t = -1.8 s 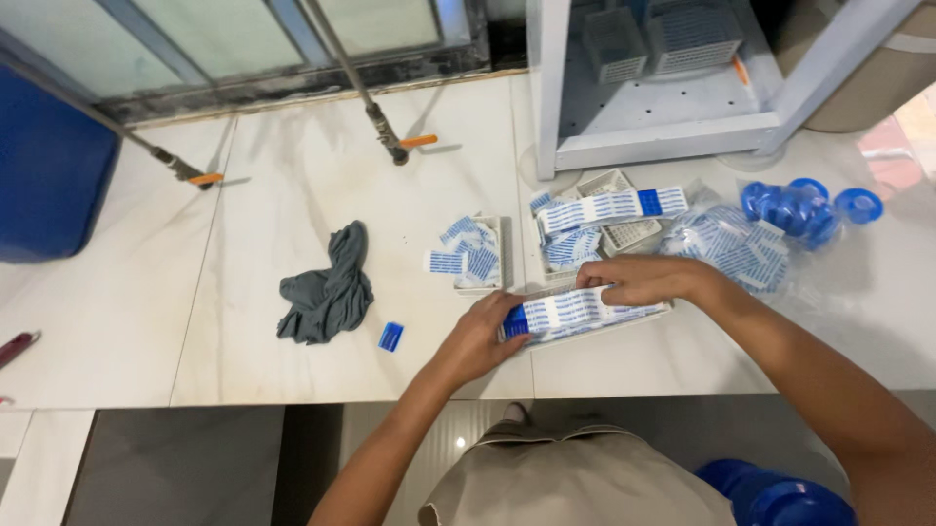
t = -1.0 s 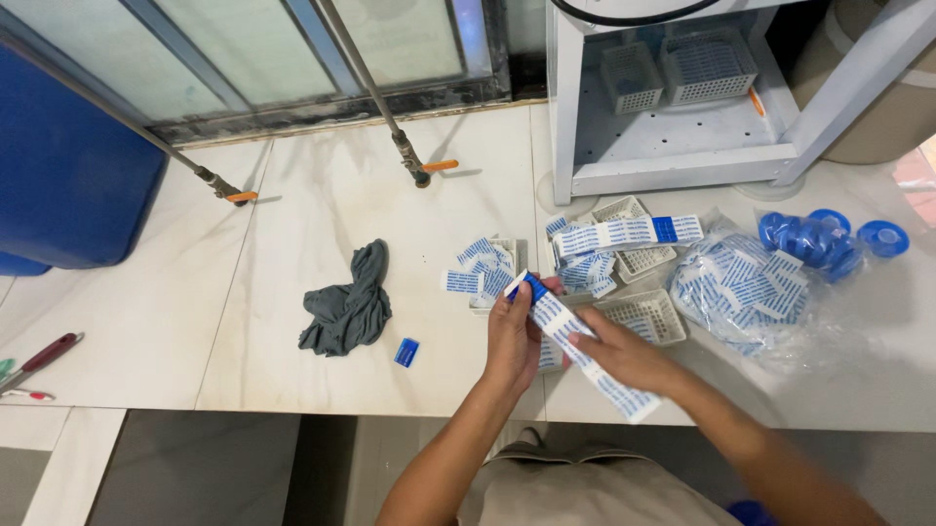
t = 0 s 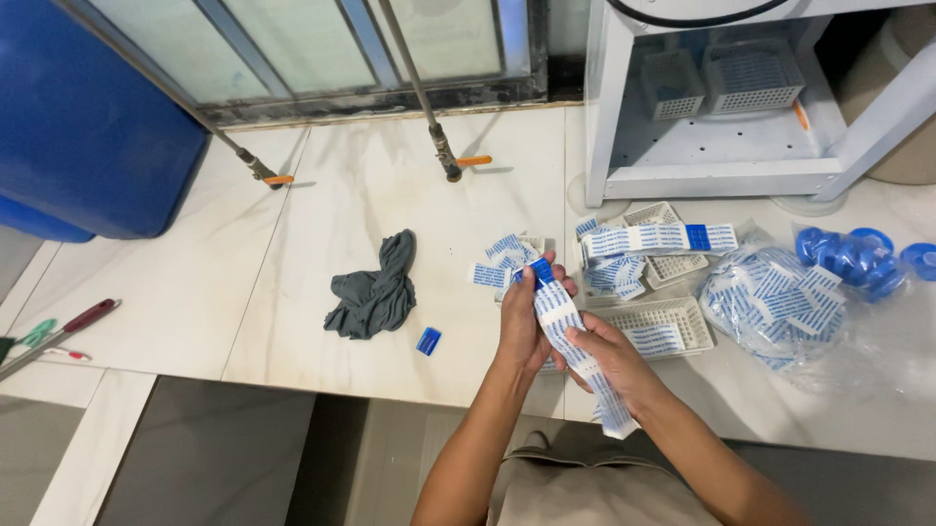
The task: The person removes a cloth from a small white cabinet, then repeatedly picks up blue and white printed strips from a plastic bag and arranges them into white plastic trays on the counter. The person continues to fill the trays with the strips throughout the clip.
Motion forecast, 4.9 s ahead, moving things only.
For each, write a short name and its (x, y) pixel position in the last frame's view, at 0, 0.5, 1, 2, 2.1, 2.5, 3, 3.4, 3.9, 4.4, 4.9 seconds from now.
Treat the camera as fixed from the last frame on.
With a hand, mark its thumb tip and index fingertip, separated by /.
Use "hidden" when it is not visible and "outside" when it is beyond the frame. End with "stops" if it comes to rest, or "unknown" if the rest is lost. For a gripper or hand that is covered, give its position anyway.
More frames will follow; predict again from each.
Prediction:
bundle of blue and white printed strips: (575, 348) (554, 365) (622, 345) (619, 343) (615, 343) (612, 346) (629, 341) (628, 346) (629, 350) (614, 351) (614, 351)
bundle of blue and white printed strips: (660, 238) (660, 238) (660, 238) (660, 238) (660, 238) (660, 238) (660, 238) (660, 238) (644, 245) (648, 222) (577, 247)
small blue plastic band: (541, 272) (515, 281) (458, 309) (479, 319) stops
small blue plastic band: (698, 237) (698, 237) (698, 237) (698, 237) (698, 237) (698, 237) (698, 237) (698, 237) (672, 245) (642, 255) (607, 266)
left hand: (526, 264)/(553, 253) (506, 277)/(518, 273) (450, 310)/(457, 289) (562, 342)/(572, 328) (557, 345)/(568, 332) (564, 357)/(573, 338) (600, 339)/(606, 325) (595, 346)/(607, 331) (589, 336)/(598, 322) (586, 284)/(598, 278) (553, 219)/(574, 209)
right hand: (572, 330)/(559, 332) (547, 351)/(533, 347) (607, 330)/(592, 322) (657, 332)/(637, 317) (656, 337)/(636, 324) (655, 345)/(638, 333) (684, 334)/(678, 331) (678, 336)/(679, 333) (669, 263)/(657, 226) (664, 236)/(659, 208) (579, 274)/(580, 237)

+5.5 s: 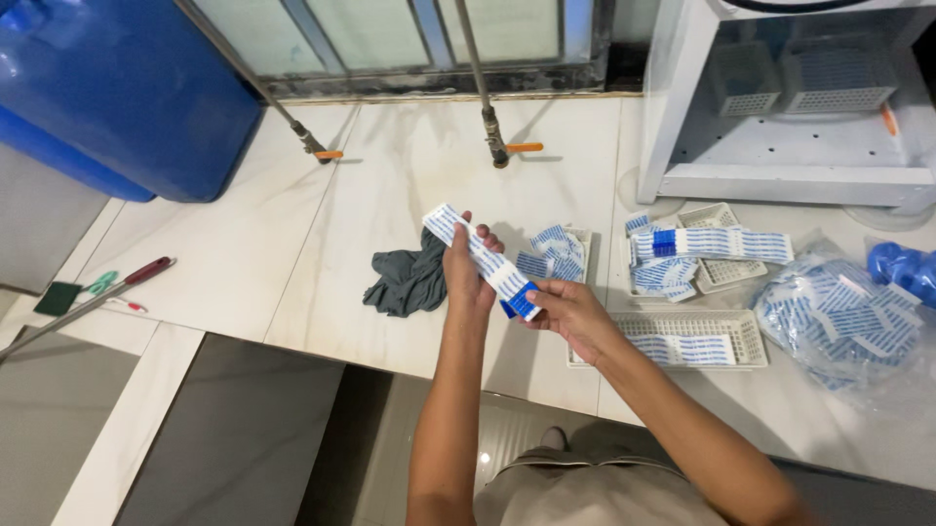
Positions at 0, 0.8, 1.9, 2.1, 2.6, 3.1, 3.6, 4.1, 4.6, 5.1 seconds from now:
bundle of blue and white printed strips: (480, 260) (555, 286) (646, 352) (652, 350) (653, 352) (647, 355) (623, 348) (645, 355) (656, 353) (656, 353)
bundle of blue and white printed strips: (711, 244) (711, 244) (711, 244) (711, 244) (711, 244) (711, 244) (711, 244) (711, 244) (709, 246) (729, 218)
small blue plastic band: (522, 301) hidden (473, 327) stops
small blue plastic band: (664, 243) (664, 243) (664, 243) (664, 243) (664, 243) (664, 243) (664, 243) (664, 243) (665, 244) (695, 215)
left hand: (462, 224)/(473, 214) (584, 291)/(590, 280) (625, 343)/(624, 333) (629, 338)/(628, 329) (623, 376)/(624, 325) (609, 374)/(605, 320) (582, 369)/(577, 347) (606, 375)/(604, 345) (612, 382)/(616, 324) (668, 262)/(665, 222)
right hand: (530, 292)/(519, 294) (630, 281)/(625, 230) (706, 348)/(702, 330) (709, 347)/(705, 329) (700, 344)/(703, 329) (683, 386)/(686, 330) (656, 383)/(643, 357) (661, 375)/(669, 330) (680, 266)/(681, 233) (714, 242)/(712, 201)

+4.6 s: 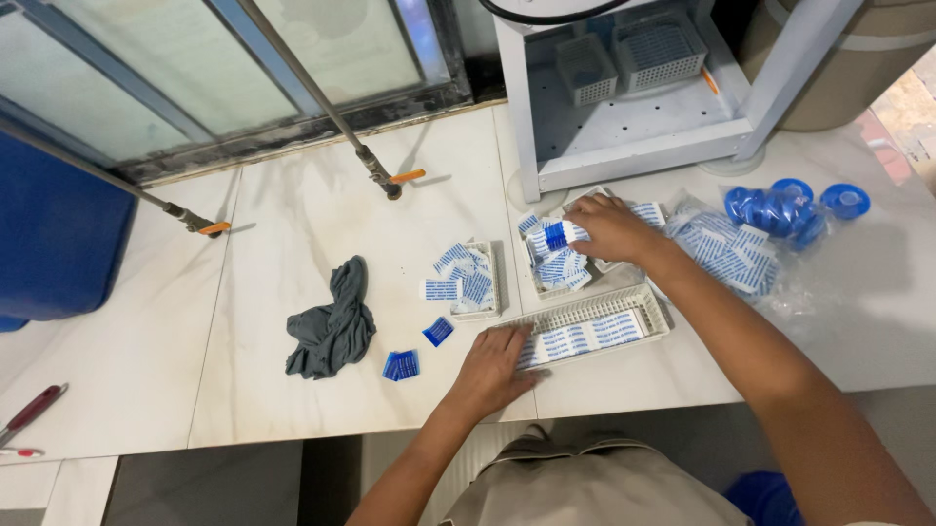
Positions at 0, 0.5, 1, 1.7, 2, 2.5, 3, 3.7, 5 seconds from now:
bundle of blue and white printed strips: (592, 226) (590, 203) (547, 260) (549, 300) (550, 287) (578, 307) (579, 302) (579, 303) (582, 315)
small blue plastic band: (556, 235) (563, 207) (507, 270) (435, 334) stops
left hand: (540, 380)/(528, 325) (545, 259)/(531, 224) (519, 285)/(517, 265) (417, 332)/(424, 328) (438, 350)/(430, 317) (521, 316)/(524, 297) (527, 313)/(529, 302) (521, 316)/(521, 303) (511, 342)/(512, 329)
right hand: (575, 250)/(568, 221) (586, 226)/(575, 189) (540, 277)/(548, 252) (528, 297)/(541, 310) (531, 279)/(550, 294) (531, 298)/(546, 310) (615, 301)/(598, 281) (632, 291)/(613, 276) (627, 255)/(612, 238)

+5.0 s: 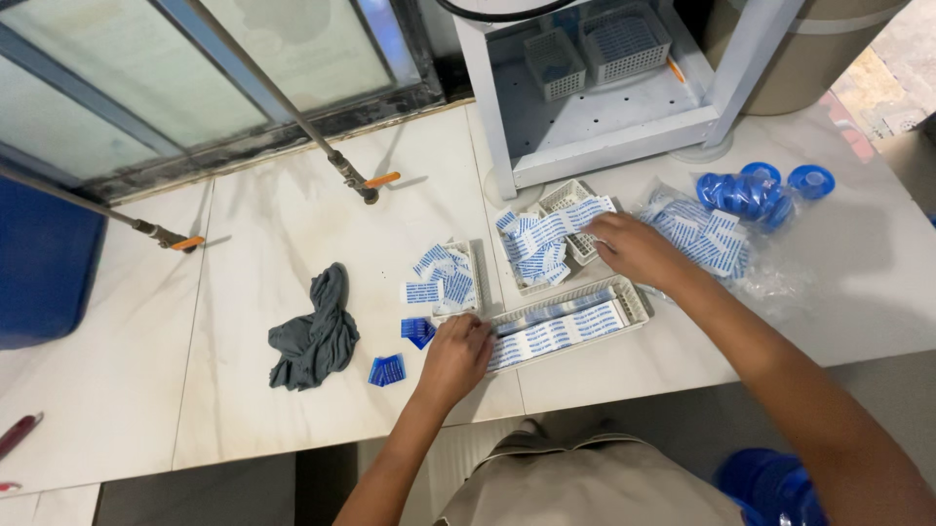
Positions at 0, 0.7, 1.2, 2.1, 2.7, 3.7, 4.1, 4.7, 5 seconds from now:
bundle of blue and white printed strips: (563, 222) (520, 225) (537, 233) (520, 218) (497, 261) (552, 214) (600, 158) (593, 118) (595, 116)
left hand: (490, 340)/(490, 326) (511, 243)/(554, 250) (499, 223)/(513, 213) (487, 212)/(523, 199) (454, 204)/(439, 186) (488, 191)/(487, 166) (538, 170)/(534, 149) (531, 139)/(538, 120) (541, 138)/(543, 112)
right hand: (600, 247)/(585, 230) (545, 226)/(536, 199) (568, 255)/(585, 245) (540, 246)/(564, 223) (550, 297)/(537, 272) (614, 234)/(610, 223) (655, 153)/(654, 140) (655, 100)/(648, 86) (653, 107)/(637, 82)

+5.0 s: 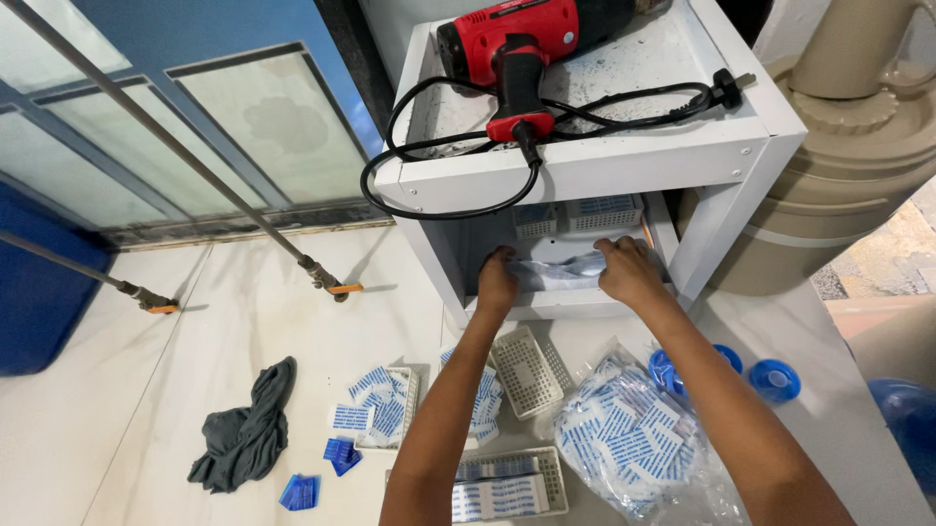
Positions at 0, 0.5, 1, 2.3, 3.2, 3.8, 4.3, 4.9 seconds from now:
bundle of blue and white printed strips: (556, 270) (533, 258) (513, 357) (420, 402) (430, 410) (417, 391) (390, 388) (448, 419)
left hand: (504, 277)/(510, 253) (504, 254)/(505, 239) (444, 302)/(475, 284) (375, 333)/(402, 330) (393, 346)/(420, 337) (366, 298)/(366, 286) (304, 325)/(293, 315) (328, 353)/(321, 318)
right hand: (612, 273)/(601, 244) (558, 268)/(557, 260) (520, 351)/(508, 350) (521, 516)/(515, 495) (434, 402)/(438, 368) (437, 425)/(432, 397) (434, 423)/(429, 397) (474, 415)/(462, 400)

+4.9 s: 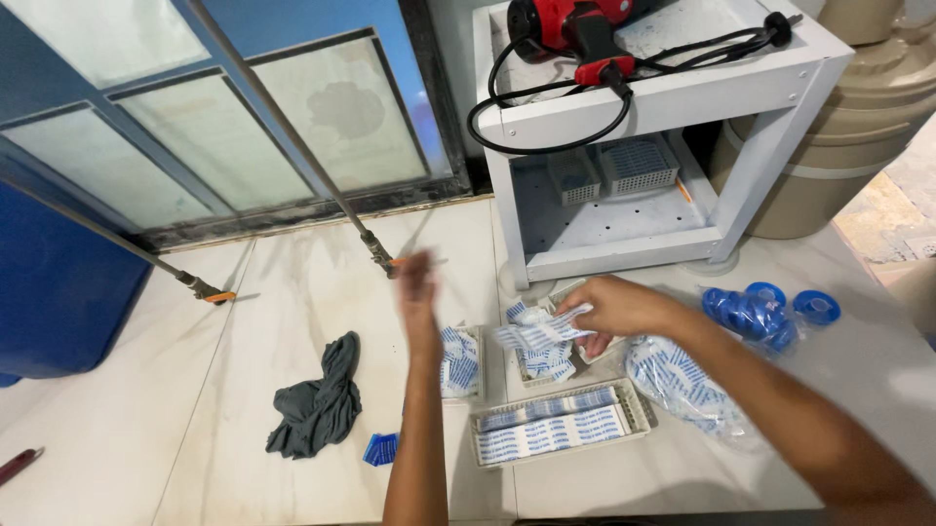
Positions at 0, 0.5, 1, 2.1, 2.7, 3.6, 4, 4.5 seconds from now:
bundle of blue and white printed strips: (547, 332) (555, 314) (546, 312) (547, 313) (550, 315) (544, 295) (567, 322) (566, 316)
left hand: (436, 277)/(420, 252) (577, 294)/(590, 285) (565, 289)/(572, 268) (545, 276)/(580, 278) (550, 275)/(584, 278) (523, 259)/(574, 272) (542, 271)/(597, 314) (539, 263)/(597, 297)
right hand: (574, 322)/(556, 317) (591, 247)/(590, 226) (570, 272)/(564, 257) (579, 259)/(561, 233) (577, 256)/(564, 241) (609, 283)/(589, 275) (588, 268)/(572, 256) (592, 275)/(579, 263)

